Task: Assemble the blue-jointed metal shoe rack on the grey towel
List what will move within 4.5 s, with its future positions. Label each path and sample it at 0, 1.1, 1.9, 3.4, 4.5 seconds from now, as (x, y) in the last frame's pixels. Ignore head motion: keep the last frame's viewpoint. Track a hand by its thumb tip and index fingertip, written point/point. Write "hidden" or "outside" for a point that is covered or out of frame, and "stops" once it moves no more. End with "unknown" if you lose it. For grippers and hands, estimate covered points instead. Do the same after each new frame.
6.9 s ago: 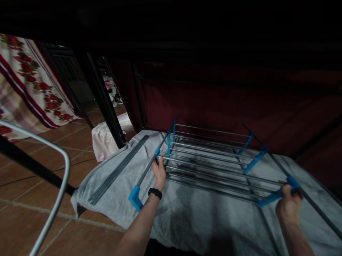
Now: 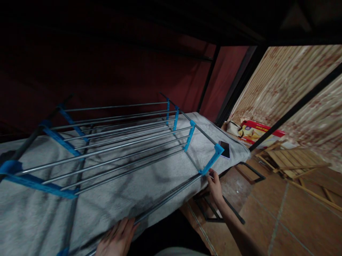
blue-jointed metal shoe rack: (131, 149) (143, 155) (142, 154) (138, 158) (138, 158)
left hand: (127, 232)/(136, 224) (143, 224)/(147, 215) outside outside outside

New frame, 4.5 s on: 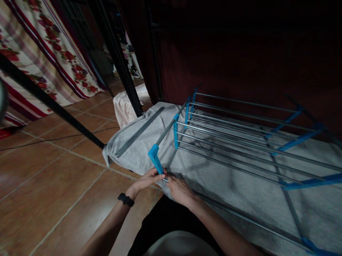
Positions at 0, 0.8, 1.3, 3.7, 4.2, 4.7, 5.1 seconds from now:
blue-jointed metal shoe rack: (230, 151) (230, 152) (230, 152) (218, 139) (216, 140) (228, 146) (225, 147)
silver metal rod: (222, 207) (222, 206) (222, 206) (213, 192) (212, 190) (220, 196) (219, 195)
right hand: (167, 184)/(165, 177) (168, 181)/(165, 178) (167, 183)/(165, 177) (304, 237)/(303, 226) (300, 232)/(300, 225) (308, 235)/(317, 229) (230, 203)/(227, 192)

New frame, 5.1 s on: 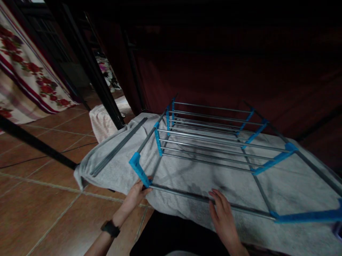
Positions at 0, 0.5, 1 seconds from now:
right hand: (214, 205)/(210, 195) (177, 195)/(166, 188) (175, 196)/(165, 188)

